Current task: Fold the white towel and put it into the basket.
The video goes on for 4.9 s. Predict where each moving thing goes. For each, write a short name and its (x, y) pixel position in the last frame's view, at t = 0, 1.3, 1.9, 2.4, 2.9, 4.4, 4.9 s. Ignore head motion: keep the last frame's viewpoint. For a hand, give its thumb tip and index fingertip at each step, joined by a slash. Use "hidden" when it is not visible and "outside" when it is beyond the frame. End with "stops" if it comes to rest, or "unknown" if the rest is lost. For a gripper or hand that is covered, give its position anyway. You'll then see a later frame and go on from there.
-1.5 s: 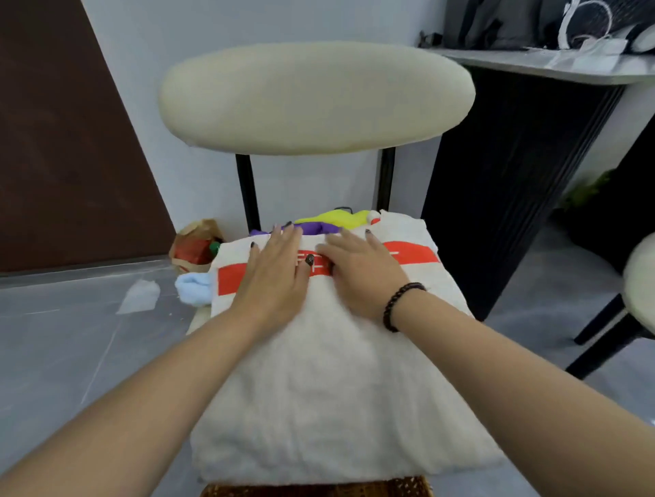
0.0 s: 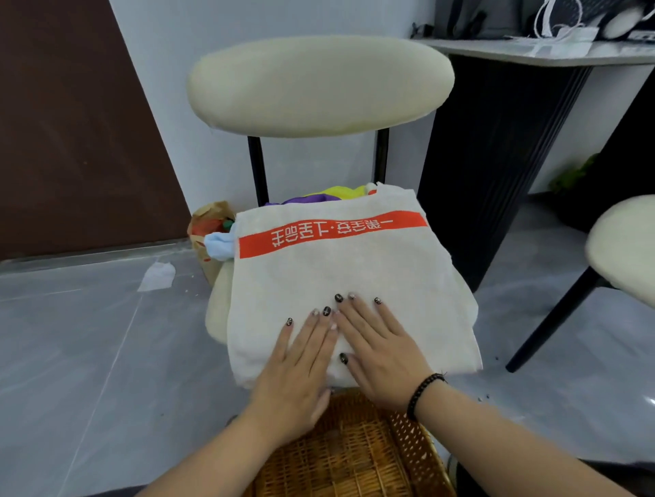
white towel with red stripe: (348, 289) (348, 291) (348, 297) (352, 299) (349, 290) (336, 253) (340, 250)
left hand: (330, 392)/(333, 324) (313, 383)/(311, 374) (314, 378)/(315, 360) (261, 382)/(268, 374) (225, 363)/(243, 337) (236, 224)/(248, 232) (234, 209)/(247, 216)
right hand: (344, 353)/(339, 311) (380, 384)/(385, 391) (375, 373)/(374, 355) (466, 363)/(458, 352) (499, 342)/(480, 319) (429, 200)/(425, 205) (426, 181)/(424, 188)

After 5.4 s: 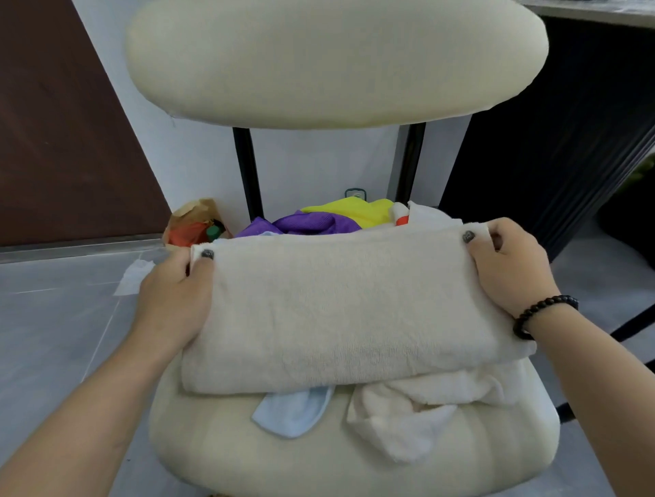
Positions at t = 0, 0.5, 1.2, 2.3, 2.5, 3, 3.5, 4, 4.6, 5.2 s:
white towel with red stripe: (351, 307) (351, 304) (351, 304) (371, 301) (398, 371) outside (359, 391) (362, 403) (365, 395) (376, 398)
left hand: (201, 252)/(206, 267) (230, 243)/(226, 254) (211, 244)/(214, 240) (114, 230)/(121, 251) (113, 260)/(106, 261) (77, 352)/(81, 355) (209, 308)/(210, 308) (314, 410)/(308, 323) (237, 386)/(216, 328) (341, 322)/(346, 299)
right hand: (472, 229)/(470, 238) (450, 239)/(451, 242) (458, 218)/(442, 220) (651, 169)/(623, 165) outside outside (513, 281)/(504, 288) (339, 405)/(350, 340) (504, 381)/(517, 366) (502, 321)/(494, 303)

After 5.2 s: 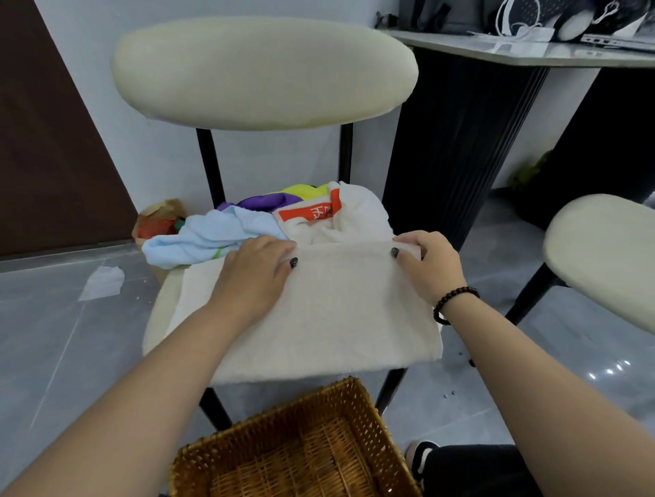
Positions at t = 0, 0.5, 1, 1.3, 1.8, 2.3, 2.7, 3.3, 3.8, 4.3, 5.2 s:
white towel with red stripe: (317, 310) (318, 313) (317, 317) (318, 313) (314, 307) (298, 278) (294, 283) (296, 282) (299, 280) (295, 275) (294, 275)
left hand: (288, 257)/(292, 244) (297, 257)/(297, 249) (307, 256)/(291, 255) (317, 259)/(288, 265) (286, 295)/(270, 306) (255, 293)/(259, 291) (259, 291)/(259, 292) (261, 332)/(248, 317) (259, 400)/(272, 355) (248, 362)/(262, 344) (243, 343)/(263, 336)
right hand: (397, 247)/(393, 238) (403, 231)/(403, 235) (393, 246)/(394, 254) (404, 229)/(405, 239) (307, 165)/(331, 172) (242, 170)/(254, 166) (294, 190)/(301, 174) (345, 327)/(364, 344) (362, 349)/(351, 340) (355, 363)/(345, 338) (365, 339)/(353, 338)

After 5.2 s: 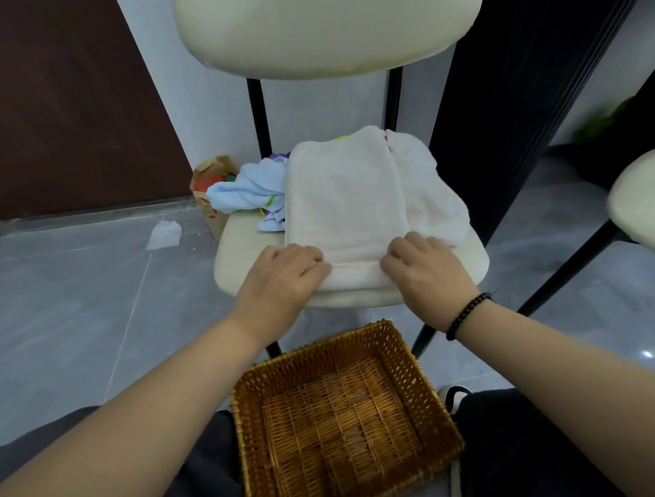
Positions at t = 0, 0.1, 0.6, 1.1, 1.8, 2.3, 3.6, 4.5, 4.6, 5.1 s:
left hand: (301, 271)/(318, 267) (303, 277)/(322, 272) (304, 287)/(309, 269) (295, 283)/(303, 273) (305, 261)/(302, 262) (309, 285)/(308, 266) (307, 265)/(316, 258) (323, 261)/(331, 255) (325, 259)/(333, 250) (336, 274)/(342, 262)
right hand: (410, 276)/(400, 273) (410, 282)/(398, 281) (385, 294)/(386, 271) (381, 277)/(382, 277) (380, 262)/(385, 264) (382, 294)/(378, 268) (379, 282)/(378, 269) (383, 281)/(367, 260) (384, 277)/(366, 260) (376, 267)/(360, 257)

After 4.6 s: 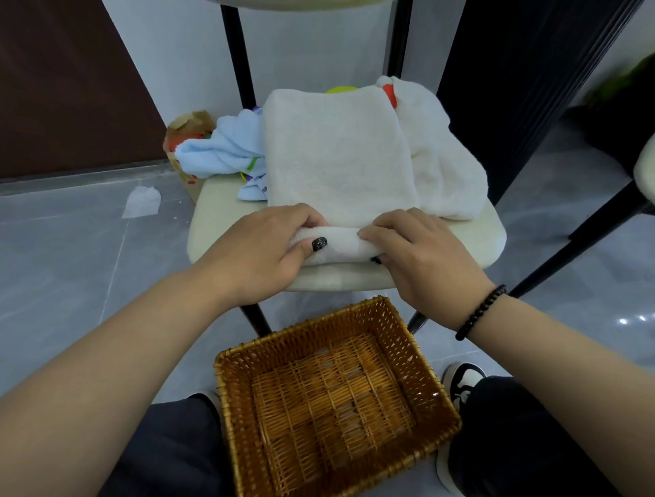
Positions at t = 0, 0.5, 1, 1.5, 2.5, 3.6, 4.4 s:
white towel with red stripe: (341, 181) (343, 184) (342, 187) (343, 191) (335, 197) (326, 210) (316, 218)
left hand: (319, 234)/(328, 223) (332, 253)/(339, 238) (342, 277)/(333, 241) (338, 268)/(329, 243) (317, 266)/(318, 230) (306, 287)/(306, 228) (296, 262)/(305, 223)
right hand: (388, 255)/(367, 236) (379, 245)/(361, 232) (371, 258)/(360, 242) (375, 268)/(374, 246) (361, 254)/(350, 222) (346, 247)/(329, 232) (334, 251)/(321, 219)

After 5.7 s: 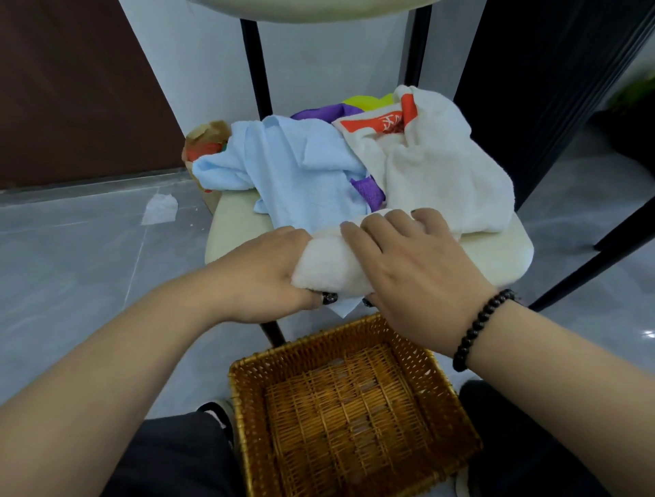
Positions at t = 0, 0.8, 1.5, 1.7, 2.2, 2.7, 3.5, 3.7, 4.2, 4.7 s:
white towel with red stripe: (343, 258) (331, 249) (316, 312) (304, 354) (317, 384) (295, 448) (312, 386) (309, 385) (304, 390) (294, 382)
left hand: (333, 295)/(315, 274) (311, 265)/(270, 246) (297, 281)/(320, 294) (315, 325)/(323, 301) (343, 383)/(347, 332) (351, 464)/(341, 401) (282, 395)/(282, 398) (282, 393)/(281, 397) (284, 397)/(284, 403) (276, 392)/(280, 398)
right hand: (381, 294)/(365, 240) (346, 273)/(364, 255) (315, 341)/(316, 341) (299, 411)/(304, 385) (387, 306)/(360, 316) (335, 384)/(329, 354) (341, 368)/(337, 368) (336, 376)/(332, 373) (326, 383)/(327, 377) (317, 379)/(323, 370)

